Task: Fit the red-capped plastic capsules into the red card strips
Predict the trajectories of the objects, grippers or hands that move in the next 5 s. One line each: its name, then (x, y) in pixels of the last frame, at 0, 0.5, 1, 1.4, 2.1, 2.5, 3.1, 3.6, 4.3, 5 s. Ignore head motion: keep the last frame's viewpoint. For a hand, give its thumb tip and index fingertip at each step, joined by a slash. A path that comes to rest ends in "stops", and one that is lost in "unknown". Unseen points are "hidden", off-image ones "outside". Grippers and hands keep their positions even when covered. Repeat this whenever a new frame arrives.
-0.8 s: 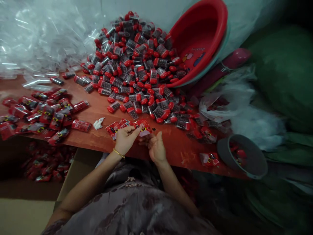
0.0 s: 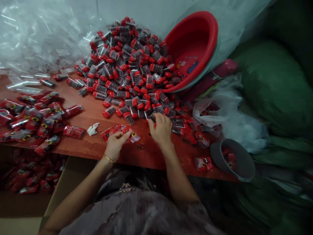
red printed card sleeve: (132, 135) (130, 140) (131, 141) (134, 143) (132, 140) (127, 140) (127, 136) (123, 134) (124, 134) (132, 134)
red-capped plastic capsule: hidden (157, 138) (157, 137) (151, 154) (140, 150) (137, 147) (138, 146) (134, 142) (135, 145) (138, 146)
left hand: (132, 133)/(129, 137) (131, 135)/(128, 139) (131, 137)/(126, 142) (133, 138)/(127, 144) (139, 144)/(133, 140) (138, 141)/(137, 139) (135, 138)/(136, 139) (132, 139)/(137, 137) (133, 139)/(135, 139) (142, 140)/(143, 143)
right hand: (149, 121)/(150, 118) (164, 141)/(160, 137) (155, 140)/(160, 134) (153, 154)/(150, 150) (144, 151)/(140, 148) (137, 149)/(134, 147) (136, 148)/(134, 147) (135, 148)/(131, 147) (135, 150)/(134, 147) (141, 150)/(137, 152)

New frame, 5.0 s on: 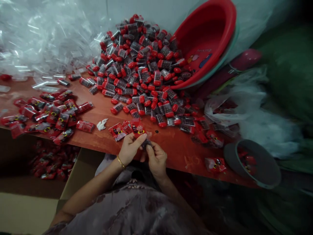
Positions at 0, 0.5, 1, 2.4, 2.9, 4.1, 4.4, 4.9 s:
left hand: (148, 135)/(149, 138) (143, 133)/(148, 138) (145, 138)/(149, 139) (127, 125)/(127, 122) (99, 125)/(95, 120) (121, 132)/(120, 127) (120, 131)/(120, 128) (131, 131)/(129, 125)
right hand: (148, 145)/(144, 147) (147, 144)/(144, 144) (144, 145)/(144, 147) (156, 133)/(159, 126) (156, 133)/(159, 126) (156, 133)/(159, 126) (157, 133)/(160, 127) (135, 130)/(132, 136)

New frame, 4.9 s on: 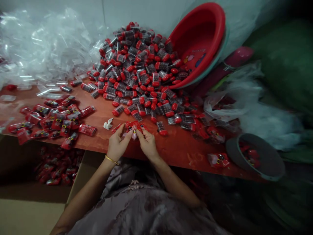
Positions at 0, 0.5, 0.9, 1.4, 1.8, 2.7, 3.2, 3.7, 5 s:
red printed card sleeve: (133, 131) (140, 131) (143, 133) (146, 137) (144, 132) (141, 128) (137, 130) (89, 115) (89, 115)
red-capped plastic capsule: (162, 129) (161, 131) (160, 132) (157, 151) (153, 143) (146, 135) (138, 132) hidden hidden
red-capped plastic capsule: hidden hidden hidden hidden hidden hidden hidden (158, 126) (163, 136)
left hand: (134, 132)/(131, 126) (140, 127)/(136, 130) (142, 129)/(139, 132) (145, 134)/(143, 136) (150, 136)/(146, 135) (150, 133)/(148, 138) (137, 131)/(135, 137) (135, 127)/(133, 122) (144, 135)/(142, 136)
right hand: (137, 130)/(135, 137) (156, 129)/(150, 126) (164, 134)/(161, 130) (164, 151)/(161, 155) (158, 144)/(154, 149) (150, 137)/(146, 142) (138, 135)/(140, 136) (160, 128)/(155, 122) (144, 137)/(144, 143)

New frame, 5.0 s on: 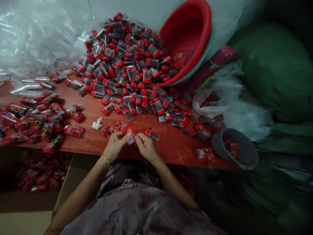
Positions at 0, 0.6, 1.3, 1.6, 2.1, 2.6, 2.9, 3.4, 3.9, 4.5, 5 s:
red printed card sleeve: (129, 135) (130, 134) (133, 139) (132, 132) (126, 133) (126, 134) (89, 122) hidden hidden hidden hidden
red-capped plastic capsule: (153, 134) (155, 135) (139, 146) (139, 143) (133, 141) (132, 137) hidden hidden hidden hidden hidden
red printed card sleeve: hidden hidden hidden hidden hidden hidden hidden hidden (123, 127) (125, 126) (124, 120)
left hand: (133, 134)/(132, 135) (129, 127)/(127, 132) (133, 134)/(131, 135) (137, 137)/(132, 133) (135, 132)/(135, 134) unknown
right hand: (135, 136)/(134, 143) (155, 139)/(153, 134) (144, 146)/(140, 145) (143, 144)/(140, 142) (137, 140)/(134, 139) (132, 141)/(132, 141) (135, 121)/(139, 116) (152, 132)/(155, 124) (150, 134)/(151, 127) (133, 122)/(130, 121) (126, 128)/(127, 120)

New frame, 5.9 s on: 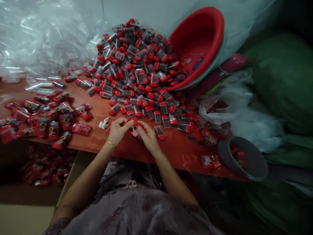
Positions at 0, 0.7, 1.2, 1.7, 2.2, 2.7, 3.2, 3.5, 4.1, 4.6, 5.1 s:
red printed card sleeve: (134, 127) (137, 129) (142, 133) (143, 135) (142, 134) (138, 129) (133, 127) (135, 129) hidden hidden hidden
red-capped plastic capsule: (159, 133) (159, 133) (161, 133) (158, 150) (150, 145) (146, 139) (139, 137) (138, 136) hidden hidden hidden
left hand: (134, 121)/(130, 126) (141, 129)/(138, 130) (139, 126)/(137, 128) (142, 131)/(139, 134) (145, 135)/(143, 134) (145, 135)/(141, 136) (142, 130)/(143, 136) (142, 133)/(140, 142) (71, 117)/(82, 118) (136, 136)/(135, 129) (146, 133)/(145, 130)
right hand: (139, 126)/(136, 123) (141, 129)/(138, 134) (166, 132)/(155, 128) (166, 150)/(162, 154) (156, 147)/(153, 153) (150, 142)/(146, 149) (142, 138)/(140, 146) (142, 137)/(139, 145) (157, 124)/(160, 119) (162, 138)/(165, 131) (155, 138)/(153, 134)

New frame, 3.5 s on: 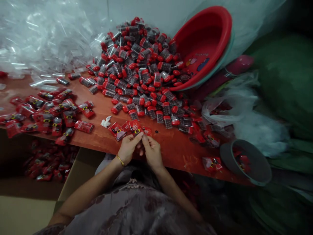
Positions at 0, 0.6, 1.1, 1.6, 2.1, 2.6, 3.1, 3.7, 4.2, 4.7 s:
red printed card sleeve: (147, 132) (147, 132) (147, 132) (151, 131) (152, 133) (152, 133) (150, 136) (148, 131) (144, 127) (142, 125)
red-capped plastic capsule: hidden hidden (165, 135) (169, 135) (169, 135) (167, 134) (159, 151) (153, 142) (148, 139) (147, 136)
left hand: (143, 132)/(141, 142) (73, 114)/(84, 115) (138, 135)/(137, 128) (147, 133)/(147, 130) (151, 135)/(147, 138) (148, 129)/(143, 133) (147, 131)/(144, 134) (153, 138)/(148, 137) (148, 134)/(147, 138) (147, 135)/(147, 139)
right hand: (144, 137)/(140, 145) (159, 124)/(161, 119) (163, 138)/(166, 131) (157, 138)/(154, 134) (152, 136)/(150, 142) (161, 136)/(164, 131) (164, 150)/(157, 148) (156, 143)/(151, 140) (151, 139)/(147, 140) (150, 138)/(148, 137)

